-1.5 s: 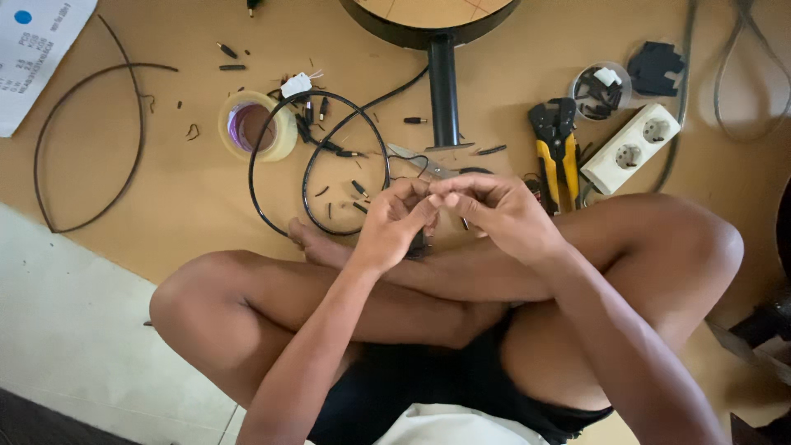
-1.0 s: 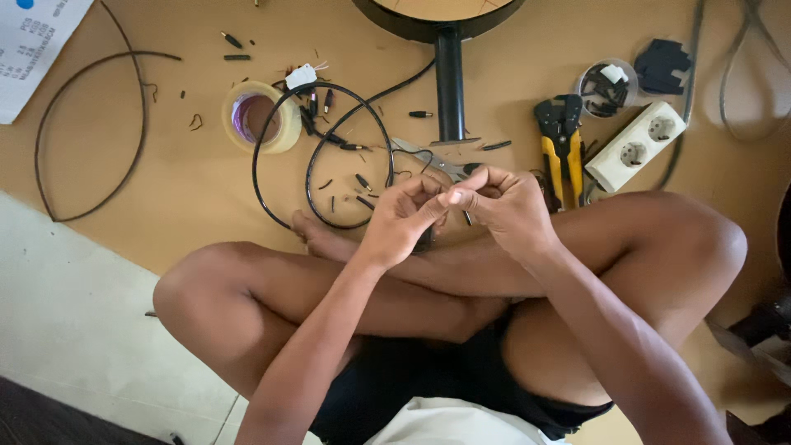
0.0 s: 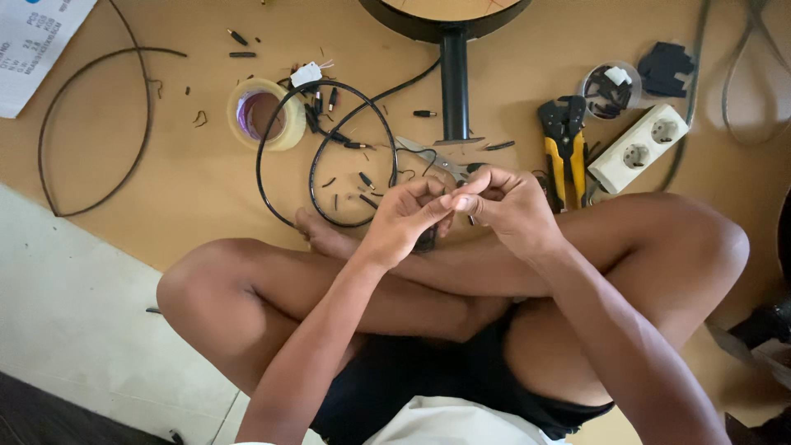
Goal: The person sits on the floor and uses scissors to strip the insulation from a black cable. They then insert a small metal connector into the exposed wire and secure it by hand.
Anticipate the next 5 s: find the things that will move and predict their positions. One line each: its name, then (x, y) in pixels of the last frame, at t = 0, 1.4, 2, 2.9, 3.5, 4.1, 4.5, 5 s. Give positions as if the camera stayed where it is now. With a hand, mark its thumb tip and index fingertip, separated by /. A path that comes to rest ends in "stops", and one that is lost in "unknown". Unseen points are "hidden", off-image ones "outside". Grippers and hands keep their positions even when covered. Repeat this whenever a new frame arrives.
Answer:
left hand: (453, 198)/(450, 208) (457, 216)/(459, 229) (459, 227)/(456, 231) (453, 216)/(458, 219) stops
right hand: (443, 203)/(453, 195) (460, 191)/(434, 180) (452, 219)/(444, 213) (451, 201)/(435, 191) (460, 192)/(472, 196) (450, 199)/(449, 194) (475, 168)/(451, 171) (453, 194)/(457, 197)

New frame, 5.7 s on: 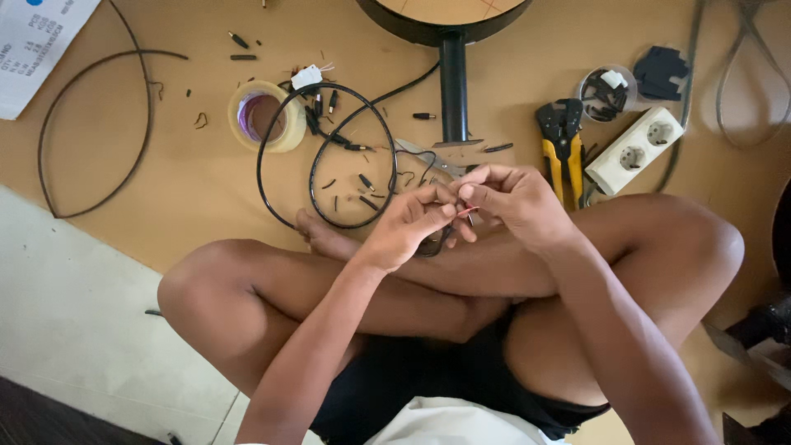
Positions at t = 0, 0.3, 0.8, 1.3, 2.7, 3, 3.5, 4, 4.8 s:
black cable with stripped wire ends: (436, 242) (437, 240) (433, 235) (430, 235) (430, 235) (430, 235) (430, 235) (434, 208) (440, 216)
left hand: (455, 208)/(460, 210) (455, 208)/(460, 209) (455, 200)/(456, 196) (452, 196)/(450, 188) (439, 193)/(441, 192) (442, 194)/(442, 192) (441, 194)/(443, 193) (436, 211)/(446, 190) (433, 234)/(449, 180)
right hand: (461, 191)/(454, 189) (458, 176)/(465, 190) (461, 193)/(452, 188) (483, 170)/(477, 161) (467, 196)/(460, 184) (468, 197)/(460, 188) (468, 197)/(460, 190) (463, 193)/(456, 184) (456, 209)/(450, 197)

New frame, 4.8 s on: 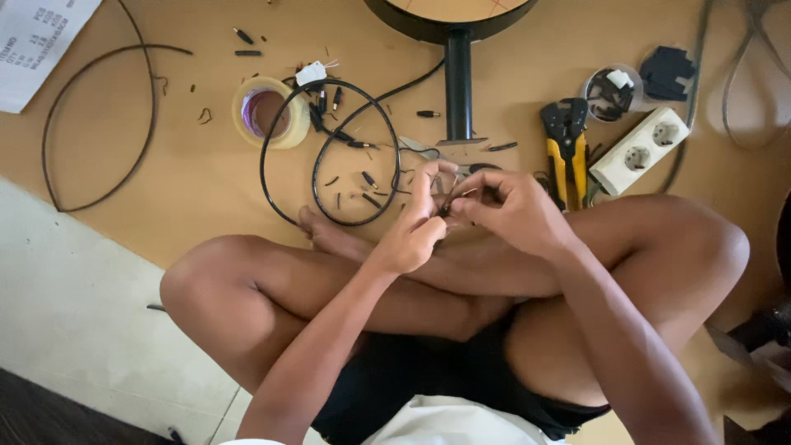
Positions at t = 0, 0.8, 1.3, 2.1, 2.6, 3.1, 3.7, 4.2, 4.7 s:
black cable with stripped wire ends: (444, 213) (446, 223) (448, 222) (454, 227) (443, 229) (444, 229) (444, 230) (451, 230) (458, 232)
left hand: (437, 231)/(453, 177) (441, 204)/(458, 177) (451, 188)/(456, 181) (467, 202)/(467, 180) (462, 196)/(457, 196) (460, 197)/(456, 194) (459, 198)/(455, 195) (450, 205)/(458, 188) (465, 215)/(473, 186)
right hand: (460, 206)/(454, 194) (506, 214)/(471, 163) (489, 177)/(481, 160) (470, 196)/(468, 189) (479, 189)/(472, 180) (479, 187)/(474, 177) (474, 191)/(469, 181) (475, 196)/(467, 189) (482, 191)/(478, 189)

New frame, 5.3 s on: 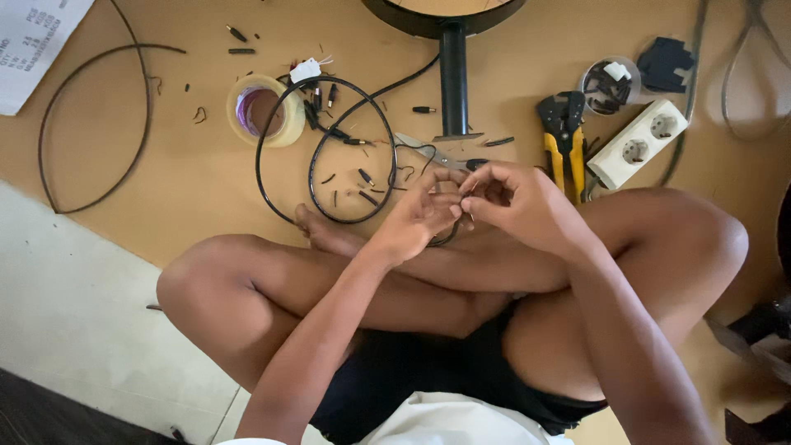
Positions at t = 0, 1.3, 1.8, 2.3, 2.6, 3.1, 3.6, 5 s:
black cable with stripped wire ends: (454, 230) (453, 225) (461, 218) (460, 215) (457, 215) (451, 216) (449, 216) (457, 217)
left hand: (464, 208)/(470, 178) (458, 195)/(458, 189) (461, 191)/(456, 195) (461, 197)/(461, 194) (457, 195)/(458, 191) (452, 187)/(451, 193) (454, 189)/(449, 192) (465, 188)/(463, 184)
right hand: (468, 208)/(461, 192) (480, 184)/(477, 182) (638, 69)/(635, 63) (616, 80)/(604, 74) (630, 84)/(623, 87) (615, 92)/(617, 91) (585, 86)/(584, 80) (470, 185)/(488, 129)

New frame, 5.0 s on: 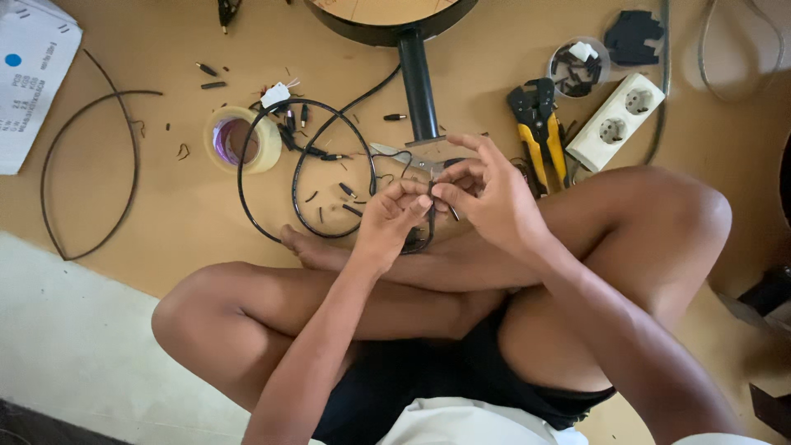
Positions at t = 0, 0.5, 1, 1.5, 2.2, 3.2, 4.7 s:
right hand: (438, 191)/(449, 134) (438, 199)/(449, 135) (443, 197)/(444, 147) (441, 198)/(445, 147) (440, 197)/(440, 150) (579, 57)/(588, 58) (579, 72)/(577, 59)

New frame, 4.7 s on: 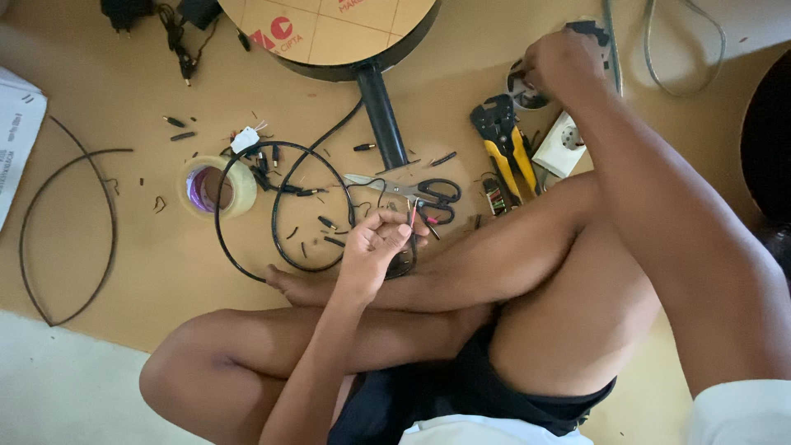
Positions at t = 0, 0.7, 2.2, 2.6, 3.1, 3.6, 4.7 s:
right hand: (537, 85)/(534, 72) (546, 76)/(533, 64) (538, 71)/(534, 64) (527, 70)/(523, 67) (521, 73)/(518, 62) (529, 76)/(546, 83) (420, 191)/(425, 181)

